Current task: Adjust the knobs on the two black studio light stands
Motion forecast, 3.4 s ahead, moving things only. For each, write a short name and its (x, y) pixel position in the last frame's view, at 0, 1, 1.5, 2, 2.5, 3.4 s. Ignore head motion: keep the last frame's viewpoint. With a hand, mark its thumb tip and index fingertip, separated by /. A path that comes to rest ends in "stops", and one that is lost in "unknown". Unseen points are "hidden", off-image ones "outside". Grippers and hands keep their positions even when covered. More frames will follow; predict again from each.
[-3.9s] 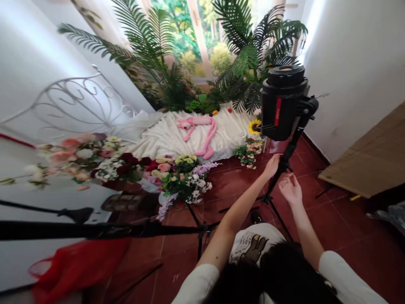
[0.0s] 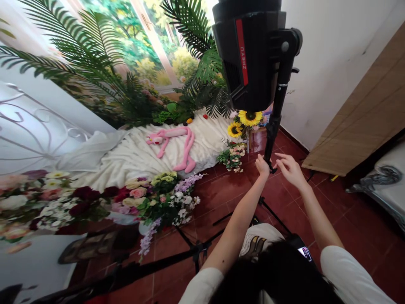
right hand: (277, 161)/(274, 166) (278, 174)/(275, 166) (277, 177)/(270, 174) (276, 180)/(270, 173) (278, 168)/(273, 172) (275, 165)/(280, 167)

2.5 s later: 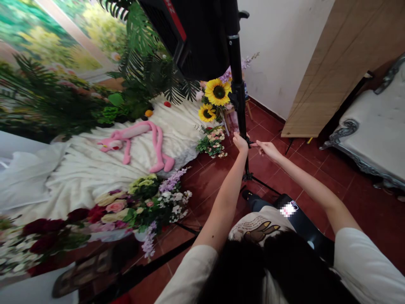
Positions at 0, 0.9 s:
right hand: (255, 141)/(251, 146) (252, 139)/(257, 140)

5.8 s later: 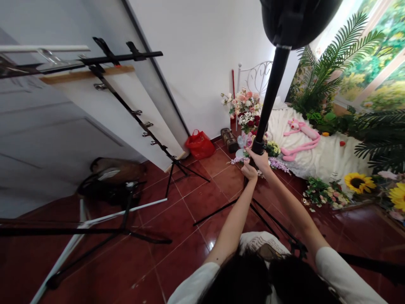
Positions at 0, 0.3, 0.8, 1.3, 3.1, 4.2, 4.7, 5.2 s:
black ZHEYU studio light with red stripe on stand: (387, 269) (387, 269) (387, 269) (387, 269) (387, 269) (387, 269) (387, 269) outside
black studio light with round reflector on stand: (258, 145) (258, 144) (256, 144) (255, 145) (256, 144) (258, 173) stops
right hand: (245, 147)/(249, 149) (247, 147)/(249, 148) (261, 174)/(258, 169) (261, 161)/(260, 160) (262, 156)/(260, 163) (337, 209)/(328, 209) (387, 274)/(391, 280) outside

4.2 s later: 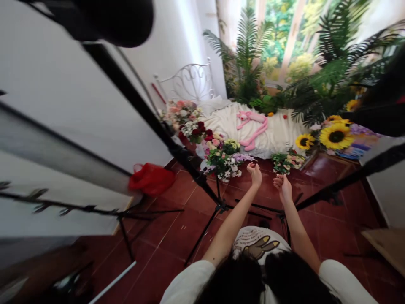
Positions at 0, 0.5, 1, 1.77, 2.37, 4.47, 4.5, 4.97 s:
black ZHEYU studio light with red stripe on stand: (332, 191) (332, 191) (369, 162) (370, 162) (366, 164) (344, 180) stops
left hand: (255, 165)/(252, 163) (331, 168)/(336, 173) (336, 171)/(342, 189) (334, 173)/(340, 189) (335, 172)/(340, 189) (339, 177)/(338, 186) stops
right hand: (284, 173)/(278, 176) (326, 199)/(328, 202) (340, 202)/(337, 207) (341, 199)/(336, 200) (361, 203)/(363, 203) (336, 189)/(355, 183) (338, 193)/(351, 186) (337, 210)/(332, 201)

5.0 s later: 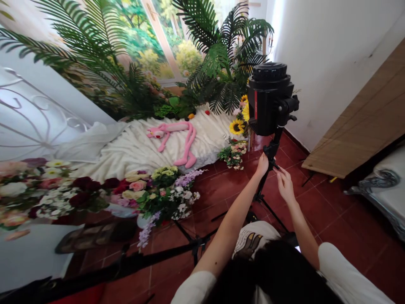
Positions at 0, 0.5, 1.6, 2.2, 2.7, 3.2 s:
black ZHEYU studio light with red stripe on stand: (273, 148) (272, 148) (273, 148) (273, 160) stops
black studio light with round reflector on stand: (132, 263) (132, 263) (132, 263) (132, 263) (132, 263) (48, 269)
left hand: (268, 149)/(272, 156) (267, 149)/(272, 157) (264, 160)/(267, 160) (153, 268)/(161, 270) (59, 301)/(105, 256) (68, 295)/(113, 257)
right hand: (279, 175)/(274, 170) (280, 168)/(278, 163) (276, 172)/(271, 177) (226, 203)/(230, 210) (199, 228)/(208, 232) (129, 237)/(146, 244)

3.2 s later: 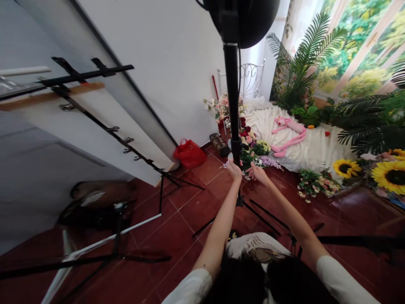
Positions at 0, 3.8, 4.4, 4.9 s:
black studio light with round reflector on stand: (236, 145) (236, 154) stops
right hand: (250, 162)/(248, 173) (229, 159)/(233, 156) (247, 172)/(244, 167) (246, 163)/(243, 162)

